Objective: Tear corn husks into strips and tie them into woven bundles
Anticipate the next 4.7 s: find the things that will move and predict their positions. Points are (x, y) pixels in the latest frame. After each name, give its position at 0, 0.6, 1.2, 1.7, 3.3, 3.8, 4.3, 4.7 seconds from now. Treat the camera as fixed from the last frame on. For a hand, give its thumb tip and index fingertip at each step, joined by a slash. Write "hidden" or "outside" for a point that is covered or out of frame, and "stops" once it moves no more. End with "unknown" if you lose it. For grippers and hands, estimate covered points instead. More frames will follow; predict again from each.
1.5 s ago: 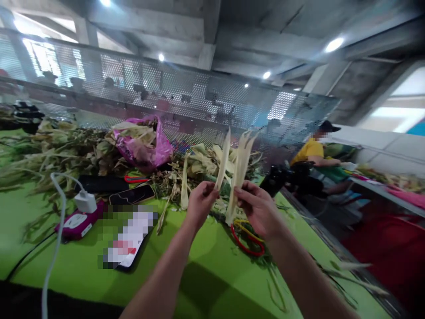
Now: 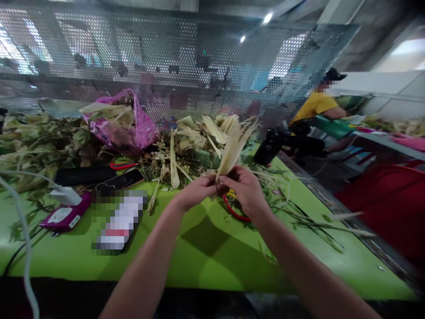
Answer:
bundle of pale corn husk strips: (230, 154) (194, 145) (177, 139) (160, 135) hidden (221, 170) (213, 148) (240, 167)
red and yellow scissors: (232, 206) (232, 206) (234, 197) (232, 208) (225, 185) stops
left hand: (224, 186)/(229, 184) (200, 164)/(201, 167) (188, 156)/(189, 161) (174, 151)/(176, 156) unknown
right hand: (220, 176)/(221, 172) (271, 245)/(261, 237) (247, 203)/(239, 193) (250, 214)/(231, 196) (167, 218)/(163, 213) (129, 237)/(123, 239) (230, 169)/(231, 163) (230, 177)/(227, 174)

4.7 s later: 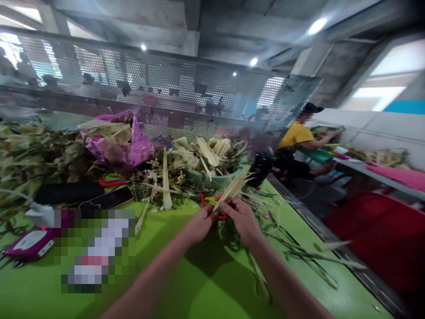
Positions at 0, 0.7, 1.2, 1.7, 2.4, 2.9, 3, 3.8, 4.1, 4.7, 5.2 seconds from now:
bundle of pale corn husk strips: (230, 191) (234, 191) (233, 191) (228, 197) (230, 194) (227, 193) (227, 193) (231, 194) (232, 193) (236, 196) (237, 196)
right hand: (220, 202)/(217, 197) (233, 202)/(226, 201) (231, 202)/(227, 201) (231, 202)/(226, 203) (233, 202)/(229, 202) (230, 206)/(230, 198) (230, 205)/(227, 198) (230, 204)/(225, 201) (229, 204)/(226, 201) (232, 203)/(229, 202) (233, 202)/(232, 204)

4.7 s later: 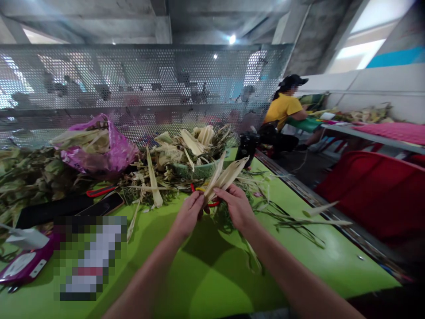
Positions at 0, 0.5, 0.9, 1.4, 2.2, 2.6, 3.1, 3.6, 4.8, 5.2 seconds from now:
bundle of pale corn husk strips: (219, 181) (220, 181) (221, 185) (224, 184) (216, 192) (212, 196) (196, 184) (181, 186) (211, 197) (188, 198)
left hand: (206, 196)/(209, 202) (205, 196)/(207, 197) (208, 205)/(210, 201) (210, 209)/(213, 209) (207, 203)/(212, 197) (213, 201)/(213, 209) (195, 190)/(197, 202) (183, 190)/(185, 200) (218, 190)/(220, 200) (189, 185)/(192, 193)
right hand: (214, 189)/(213, 188) (215, 187)/(216, 190) (212, 191)/(212, 187) (209, 192)/(210, 192) (213, 191)/(213, 190) (213, 190)/(215, 191) (227, 201)/(221, 197) (274, 232)/(269, 231) (227, 192)/(226, 184) (227, 211)/(228, 214)

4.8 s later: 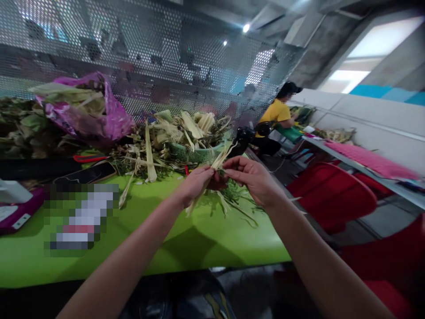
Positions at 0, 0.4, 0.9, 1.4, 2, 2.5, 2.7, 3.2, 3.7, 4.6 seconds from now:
bundle of pale corn husk strips: (210, 175) (188, 173) (150, 160) (152, 171) (169, 182) (176, 184) (189, 190) (179, 192) (187, 189) (202, 224)
thin green tying string: hidden hidden hidden hidden (205, 170) (201, 172) (210, 162) (209, 168) (194, 186) (206, 205)
left hand: (217, 169)/(218, 178) (191, 161)/(194, 169) (149, 145)/(150, 150) (160, 156)/(161, 162) (179, 169)/(184, 174) (186, 172)/(191, 176) (197, 178)/(202, 187) (190, 183)/(187, 192) (195, 185)/(194, 196) (198, 222)/(201, 240)
right hand: (226, 171)/(224, 165) (218, 191)/(218, 194) (242, 180)/(239, 184) unknown

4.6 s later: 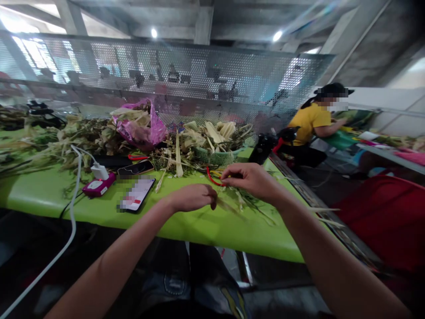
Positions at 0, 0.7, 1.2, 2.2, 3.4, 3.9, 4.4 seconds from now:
bundle of pale corn husk strips: (218, 201) (208, 179) (213, 204) (216, 201) (209, 182) (204, 189) (204, 191)
thin green tying string: (221, 189) (208, 187) (218, 194) (223, 199) (211, 191) (229, 214) (219, 207)
left hand: (215, 200)/(216, 211) (206, 179)/(205, 185) (213, 203)/(214, 208) (213, 200)/(214, 203) (207, 184)/(206, 187) (211, 183)/(208, 184) (210, 181)/(206, 183)
right hand: (222, 180)/(222, 183) (212, 193)/(210, 197) (219, 189)/(218, 191) (219, 188)/(218, 189) (213, 192)/(210, 193) (217, 190)/(215, 188) (208, 188)/(210, 189)

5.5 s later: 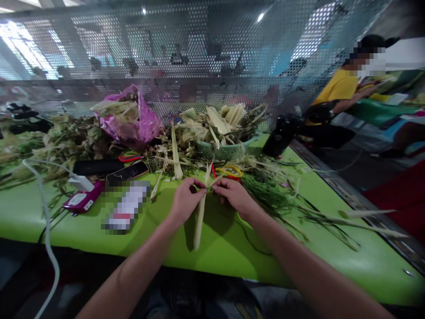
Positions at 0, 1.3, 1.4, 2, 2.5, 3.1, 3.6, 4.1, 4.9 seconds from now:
bundle of pale corn husk strips: (202, 206) (207, 220) (207, 221) (206, 221) (205, 219) (206, 218) (204, 217) (206, 215) (206, 212)
thin green tying string: (209, 189) (208, 193) (208, 193) (208, 194) (206, 197) (207, 194) (207, 191) stops
right hand: (211, 187)/(214, 191) (210, 191)/(210, 187) (209, 191)/(210, 187) (216, 189)/(211, 184) (212, 193)/(211, 196) (213, 195)/(210, 195) (212, 193)/(205, 190) (219, 192)/(216, 191) (216, 190)/(214, 193)

